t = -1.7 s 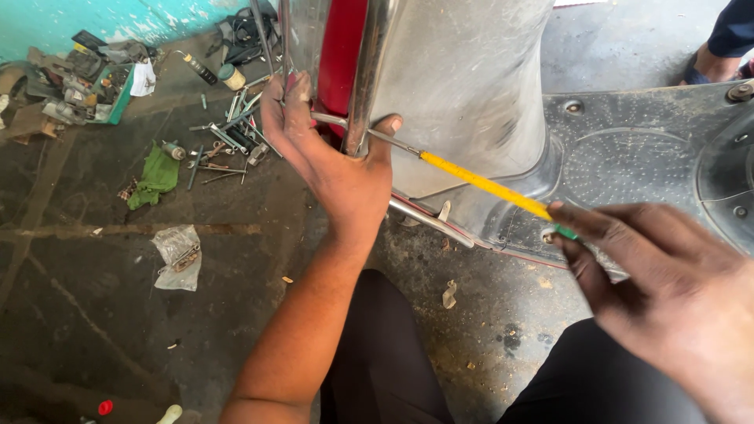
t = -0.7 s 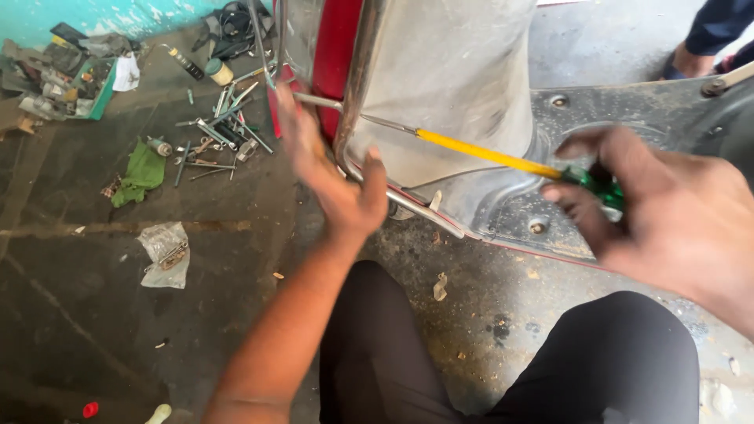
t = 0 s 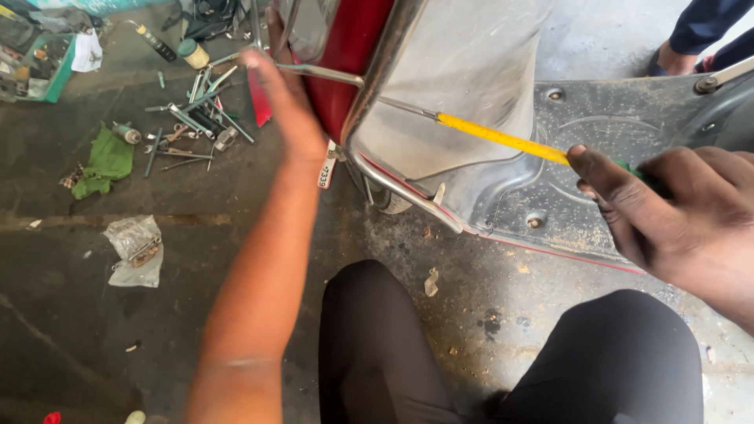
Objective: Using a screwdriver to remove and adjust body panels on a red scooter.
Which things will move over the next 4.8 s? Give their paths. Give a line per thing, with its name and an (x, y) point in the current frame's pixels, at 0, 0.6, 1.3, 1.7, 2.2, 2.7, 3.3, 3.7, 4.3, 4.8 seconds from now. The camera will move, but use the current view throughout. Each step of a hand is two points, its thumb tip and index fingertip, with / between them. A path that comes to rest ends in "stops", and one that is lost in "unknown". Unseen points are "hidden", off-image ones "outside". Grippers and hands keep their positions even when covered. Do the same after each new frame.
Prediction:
yellow-shafted screwdriver with green handle: (528, 147) (532, 161) (536, 174) (647, 281) (505, 328) (403, 362) (474, 349) (479, 366) (463, 374) (499, 369)
left hand: (249, 67)/(293, 12) (261, 68)/(306, 21) (326, 119)/(314, 79) (432, 192)/(404, 170) (422, 200)/(409, 197) (411, 360)/(423, 365) (449, 358)/(491, 337) (446, 365)/(490, 356) (424, 382)/(433, 373) (396, 359)/(403, 360)
right hand: (600, 194)/(577, 152) (590, 190)/(586, 161) (588, 212)/(581, 194) (686, 337)/(664, 329) (542, 374)/(526, 360) (443, 405)/(441, 385) (542, 380)/(543, 351) (537, 399)/(526, 357) (522, 403)/(508, 371) (572, 400)/(560, 366)

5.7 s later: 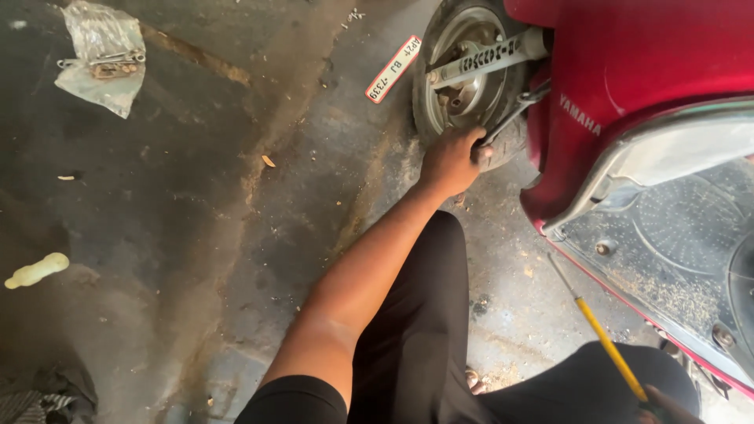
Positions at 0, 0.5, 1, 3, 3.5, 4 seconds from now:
yellow-shafted screwdriver with green handle: (615, 357) (601, 378) (593, 387) hidden hidden (582, 351)
left hand: (495, 150)/(485, 133) (487, 156)/(480, 148) (589, 237)/(552, 233) (718, 226)/(680, 195) unknown
right hand: (646, 382)/(640, 386) outside/(646, 413) outside/(634, 421) unknown

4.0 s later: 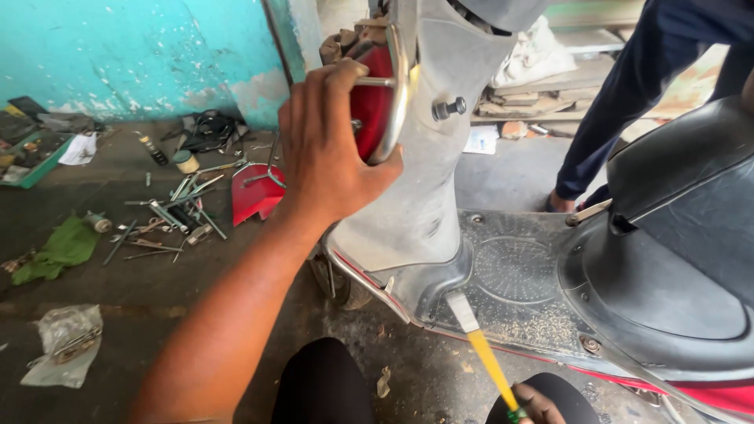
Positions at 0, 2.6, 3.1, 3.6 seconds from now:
yellow-shafted screwdriver with green handle: (495, 371) (508, 334) (617, 388) (541, 326)
left hand: (391, 147)/(358, 63) (342, 228)/(327, 225) unknown
right hand: (524, 410)/(523, 393) (518, 351)/(518, 353) outside/(631, 390) (542, 355)/(532, 370)

